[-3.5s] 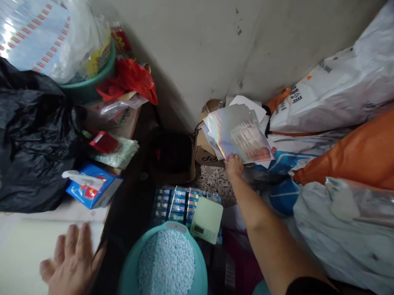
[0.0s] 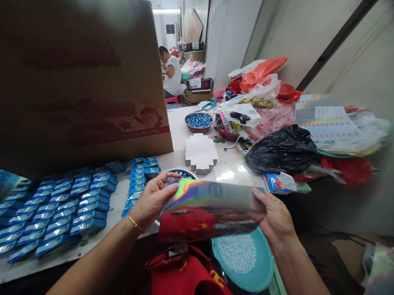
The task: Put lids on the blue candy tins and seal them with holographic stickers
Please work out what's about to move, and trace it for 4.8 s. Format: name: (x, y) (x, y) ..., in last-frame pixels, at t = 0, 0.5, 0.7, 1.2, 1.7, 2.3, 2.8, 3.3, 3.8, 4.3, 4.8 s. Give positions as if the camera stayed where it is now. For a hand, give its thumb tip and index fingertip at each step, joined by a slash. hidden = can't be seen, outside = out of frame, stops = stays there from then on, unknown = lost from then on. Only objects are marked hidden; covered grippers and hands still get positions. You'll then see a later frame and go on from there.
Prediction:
holographic sticker sheet: (211, 210) (136, 200) (129, 189) (115, 206) (85, 186) (60, 191) (80, 190) (82, 189) (98, 192) (97, 180) (114, 190)
left hand: (181, 185)/(181, 176) (78, 163)/(67, 150) unknown
right hand: (255, 191)/(253, 188) (215, 223)/(213, 219) (220, 182)/(220, 179) (125, 174)/(121, 173) (106, 168)/(107, 167) (77, 172)/(90, 171) (87, 167)/(101, 168) (84, 173)/(102, 168) (87, 175)/(102, 177) (114, 171)/(134, 166) (119, 172)/(139, 170)

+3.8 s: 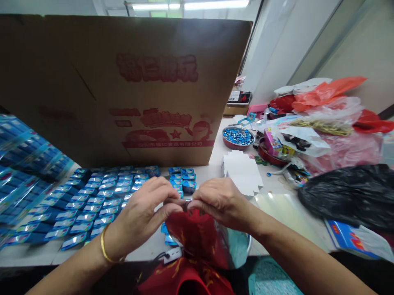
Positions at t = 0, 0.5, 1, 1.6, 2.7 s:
holographic sticker sheet: (206, 234) (190, 209) (206, 225) (213, 221) (195, 223)
left hand: (176, 202)/(182, 201) (177, 195)/(180, 195) (177, 198)/(179, 201) (191, 196)/(190, 201) (201, 202)/(192, 208)
right hand: (191, 206)/(194, 206) (207, 202)/(219, 195) (208, 201)/(220, 199) (214, 210)/(221, 197) (215, 206)/(226, 201)

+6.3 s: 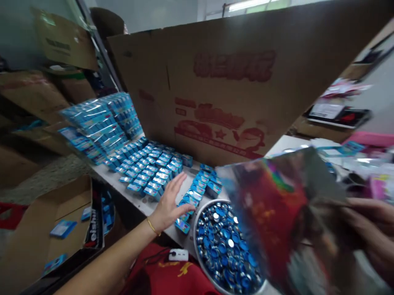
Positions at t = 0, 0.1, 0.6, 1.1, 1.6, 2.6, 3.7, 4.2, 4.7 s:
holographic sticker sheet: hidden hidden (224, 228) (237, 265) (226, 247) (245, 237) (225, 235) stops
holographic sticker strip: hidden hidden hidden hidden hidden (218, 201) (185, 198) (181, 210) (184, 213)
left hand: (194, 207)/(188, 178) (198, 195)/(192, 168) (190, 183)/(192, 179) (204, 193)/(204, 197) (217, 198)/(217, 202) (216, 198)/(216, 200) (182, 191)/(183, 188) (178, 202)/(179, 198) (182, 194)/(184, 193)

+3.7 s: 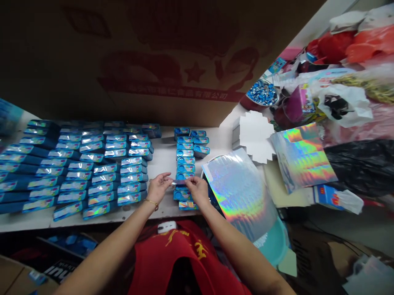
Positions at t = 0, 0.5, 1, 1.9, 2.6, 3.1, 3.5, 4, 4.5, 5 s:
holographic sticker sheet: (240, 195) (240, 195) (240, 195) (240, 195) (239, 197) (239, 197) (239, 197) (237, 197) (232, 205) (232, 196)
holographic sticker strip: (179, 183) (179, 196) (183, 195) stops
holographic sticker strip: hidden hidden hidden (225, 183) (179, 188) (182, 186) (186, 186) stops
holographic sticker strip: hidden hidden hidden hidden hidden hidden hidden hidden (213, 167) (224, 172)
left hand: (173, 181)/(171, 174) (173, 193)/(170, 186) (174, 183)/(174, 179) (206, 165)/(205, 163) (173, 187)/(172, 182) (176, 186)/(174, 182) (191, 175)/(192, 169) (207, 166)/(205, 166) (207, 165)/(206, 167) (204, 162)/(203, 163)
right hand: (187, 180)/(186, 183) (187, 195)/(186, 197) (204, 192)/(200, 187) (227, 179)/(224, 181) (189, 187)/(187, 190) (191, 186)/(191, 183) (207, 183)/(202, 177) (215, 168)/(213, 164) (215, 166)/(212, 164) (228, 172)/(225, 172)

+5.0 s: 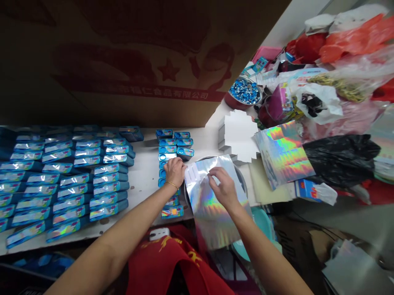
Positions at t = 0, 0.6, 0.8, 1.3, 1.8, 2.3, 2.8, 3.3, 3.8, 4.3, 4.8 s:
holographic sticker sheet: (215, 201) (215, 205) (215, 205) (215, 205) (215, 205) (217, 206) (216, 204) (217, 205) (219, 210) stops
holographic sticker strip: (205, 177) (176, 187) (166, 188) (163, 186) (166, 183) hidden hidden hidden hidden hidden hidden
left hand: (187, 166)/(186, 167) (165, 183)/(167, 178) (160, 189)/(159, 183) (156, 182)/(153, 179) (154, 184)/(159, 180) (193, 169)/(193, 165) (191, 165)/(192, 167) (194, 168)/(194, 170) (197, 172)/(196, 173) (196, 173)/(196, 174) (203, 178)/(200, 180)
right hand: (209, 177)/(206, 177) (185, 187)/(185, 188) (174, 189)/(175, 189) (171, 182)/(171, 184) (177, 189)/(172, 181) (200, 165)/(197, 160) (200, 169)/(198, 162) (200, 173)/(197, 163) (204, 177)/(200, 169) (205, 172)/(203, 169) (203, 173)/(205, 176)

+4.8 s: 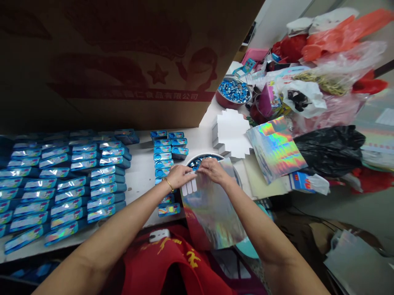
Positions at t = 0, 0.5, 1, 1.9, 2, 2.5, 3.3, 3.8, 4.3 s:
holographic sticker strip: hidden hidden (193, 169) (158, 174) (159, 174) (162, 174) hidden hidden (160, 173)
holographic sticker strip: hidden hidden hidden hidden hidden hidden (192, 165) (184, 172) (157, 167)
left hand: (197, 174)/(194, 177) (194, 171)/(193, 176) (183, 165)/(185, 161) (154, 173)/(150, 170) (155, 173)/(151, 171) (157, 169)/(156, 166) (189, 165)/(189, 166) (172, 163)/(179, 164) (151, 167)/(148, 163)
right hand: (197, 169)/(199, 173) (200, 175)/(193, 169) (204, 170)/(202, 173) (167, 171)/(166, 173) (166, 171)/(166, 173) (174, 178)/(170, 171) (195, 170)/(190, 166) (194, 166)/(193, 168) (165, 165)/(165, 167)

